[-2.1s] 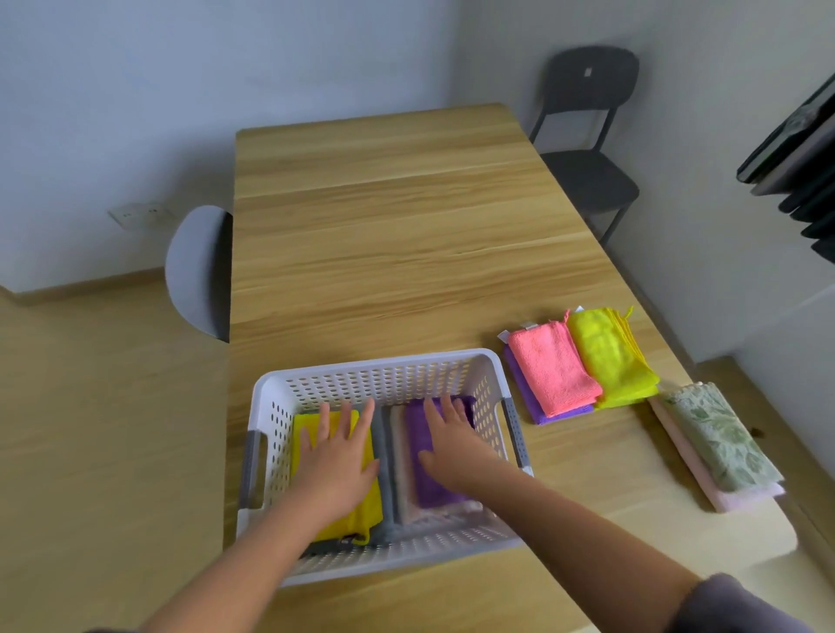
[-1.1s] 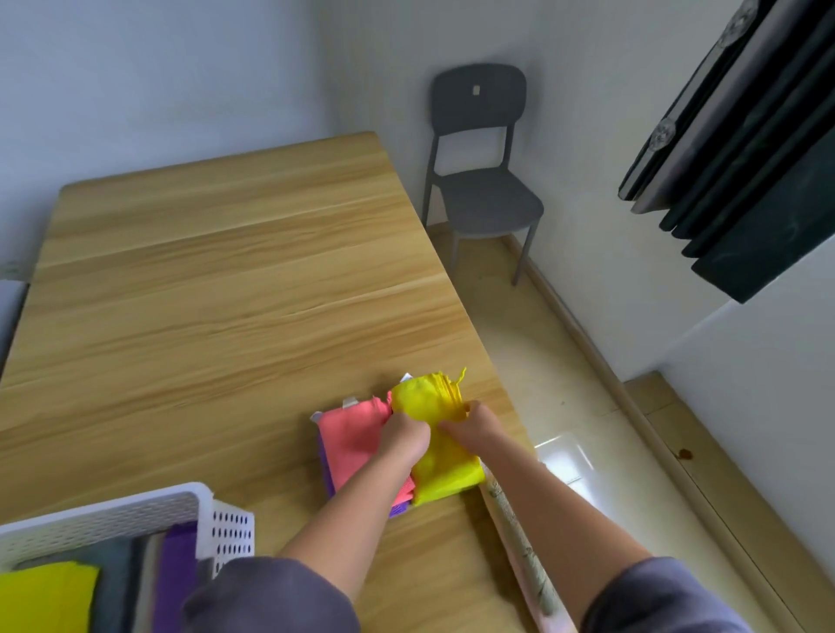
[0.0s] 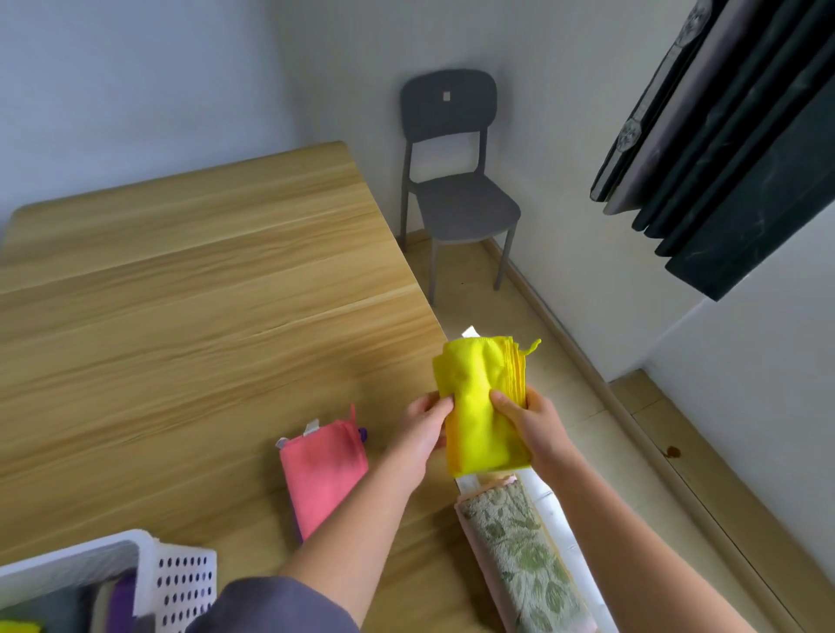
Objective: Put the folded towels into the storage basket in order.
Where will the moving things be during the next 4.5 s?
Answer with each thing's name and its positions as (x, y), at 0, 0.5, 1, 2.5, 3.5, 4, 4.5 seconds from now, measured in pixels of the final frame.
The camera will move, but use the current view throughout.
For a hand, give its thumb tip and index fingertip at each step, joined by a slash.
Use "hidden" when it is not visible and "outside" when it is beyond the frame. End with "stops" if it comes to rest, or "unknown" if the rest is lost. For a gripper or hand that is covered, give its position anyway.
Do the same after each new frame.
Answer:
yellow folded towel: (483, 405) (214, 541) outside outside outside stops
left hand: (453, 396)/(459, 397) (181, 503)/(176, 510) outside (119, 611)/(128, 593) outside outside/(67, 630) outside
right hand: (488, 393)/(492, 388) (211, 534)/(238, 498) outside outside/(129, 599) outside/(88, 609) outside/(120, 582) outside/(30, 617)

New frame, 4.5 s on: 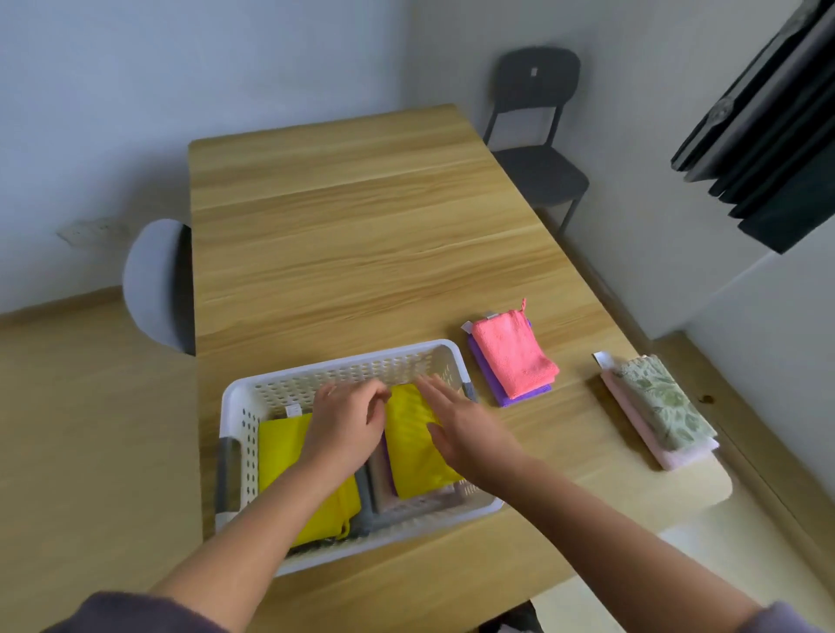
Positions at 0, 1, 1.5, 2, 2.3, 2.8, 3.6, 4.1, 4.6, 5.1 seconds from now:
green leaf-print towel: (664, 402) (683, 399) (655, 343) (360, 436) (303, 463) (304, 464) (361, 455) (367, 444) (351, 437) (351, 437)
pale pink towel: (642, 422) (648, 417) (589, 364) (320, 463) (306, 526) (298, 452) (298, 452) (298, 452) (298, 452) (313, 468)
left hand: (379, 398)/(389, 396) (649, 394)/(650, 398) (597, 342)/(598, 329) (321, 431)/(334, 410) (279, 446)/(272, 427) (315, 426)/(306, 412) (344, 415)/(359, 404) (359, 453)/(359, 402) (373, 454)/(364, 398) (292, 453)/(259, 421)
right hand: (431, 420)/(417, 371) (671, 408)/(673, 411) (616, 357)/(609, 341) (345, 443)/(353, 426) (299, 461)/(328, 444) (312, 457)/(343, 414) (382, 464)/(386, 475) (395, 460)/(391, 414) (386, 484)/(374, 418) (315, 461)/(331, 463)

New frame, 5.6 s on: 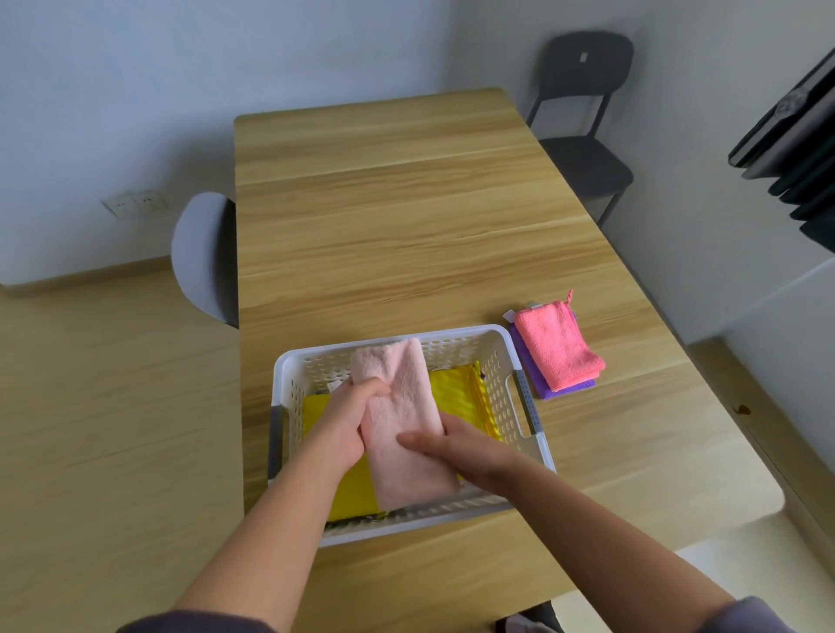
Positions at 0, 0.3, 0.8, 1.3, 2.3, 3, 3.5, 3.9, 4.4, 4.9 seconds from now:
pale pink towel: (402, 424) (415, 436) stops
coral pink towel: (558, 345) (558, 345) (558, 345) (558, 345) (551, 347) (619, 323) (387, 425) (349, 436) (351, 441) (417, 415)
purple folded towel: (532, 369) (532, 369) (532, 369) (532, 369) (553, 385) (597, 333) (342, 452) (342, 513) (328, 439) (328, 439)
left hand: (389, 393)/(393, 381) (407, 380)/(393, 370) (408, 457)/(403, 388) (408, 428)/(411, 385) (523, 353)/(513, 359) (584, 316)/(585, 311) (348, 412)/(350, 405) (331, 439)/(304, 403) (337, 423)/(304, 399) (398, 393)/(403, 385)
right hand: (397, 438)/(391, 427) (408, 452)/(425, 453) (424, 453)/(439, 457) (437, 440)/(464, 453) (562, 345)/(570, 348) (626, 327)/(605, 318) (390, 431)/(397, 411) (337, 451)/(352, 429) (341, 445)/(349, 433) (436, 424)/(445, 401)

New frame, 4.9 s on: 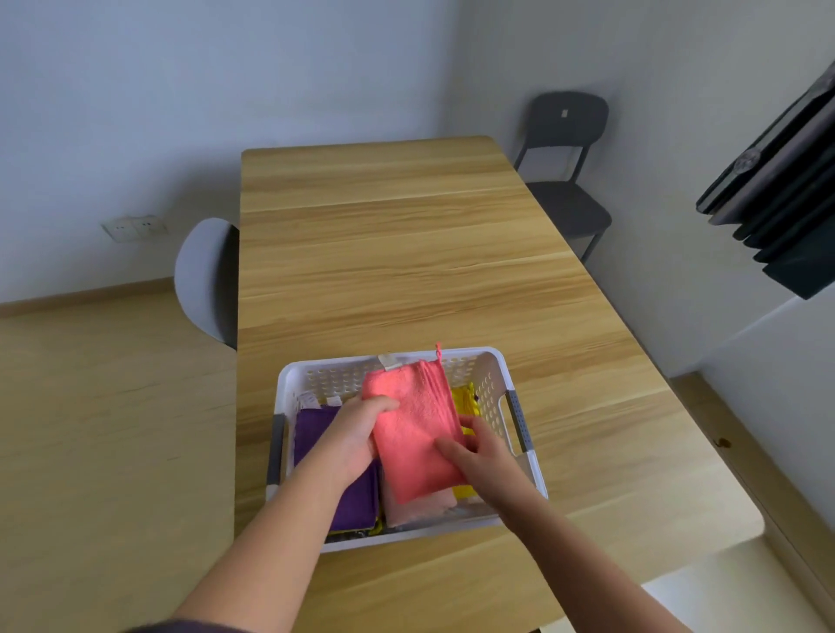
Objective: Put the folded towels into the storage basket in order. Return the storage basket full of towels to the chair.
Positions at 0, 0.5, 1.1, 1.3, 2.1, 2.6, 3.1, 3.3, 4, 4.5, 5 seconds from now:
white plastic basket: (404, 448) (404, 448) (404, 448) (404, 448) (404, 448) (396, 449) (460, 451) (546, 445) (742, 395) outside (773, 277)
coral pink towel: (416, 431) (454, 435) stops
left hand: (398, 409)/(403, 401) (441, 406)/(433, 410) (419, 487)/(406, 420) (420, 489)/(409, 414) (398, 475)/(382, 404) (285, 448)/(282, 392) (347, 420)/(350, 439) (435, 413)/(441, 437) (645, 357)/(647, 373) (756, 337)/(777, 349) (703, 264)/(715, 277)
right hand: (435, 439)/(443, 419) (485, 441)/(472, 413) (460, 449)/(438, 402) (460, 448)/(441, 408) (455, 467)/(431, 415) (515, 431)/(495, 383) (575, 413)/(566, 407) (659, 422)/(651, 423) outside outside outside

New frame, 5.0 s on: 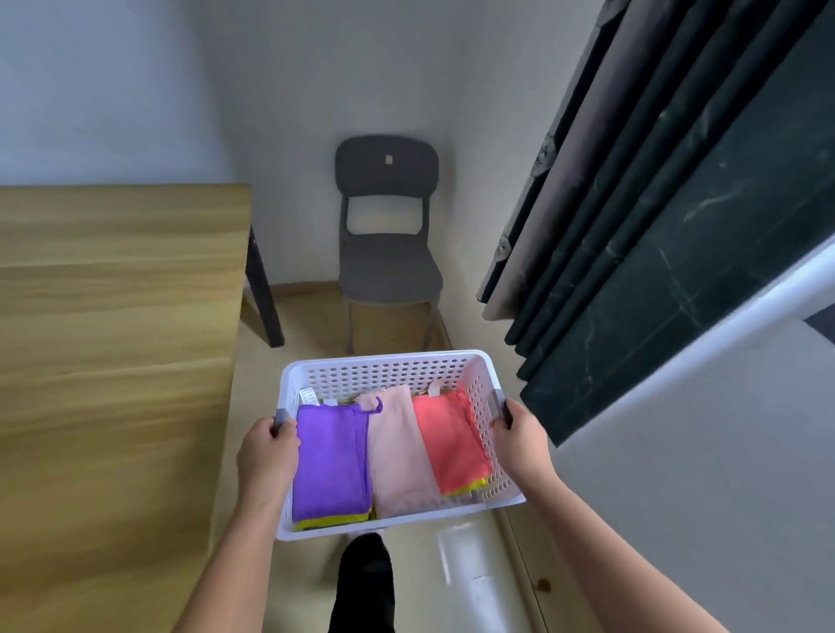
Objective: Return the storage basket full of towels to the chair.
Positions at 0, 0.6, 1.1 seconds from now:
white plastic basket: (395, 444) (393, 237) (389, 204)
left hand: (284, 418)/(293, 441) (326, 223)/(333, 235) (344, 201)/(347, 207)
right hand: (506, 416)/(500, 430) (456, 231)/(452, 231) (436, 195)/(433, 198)

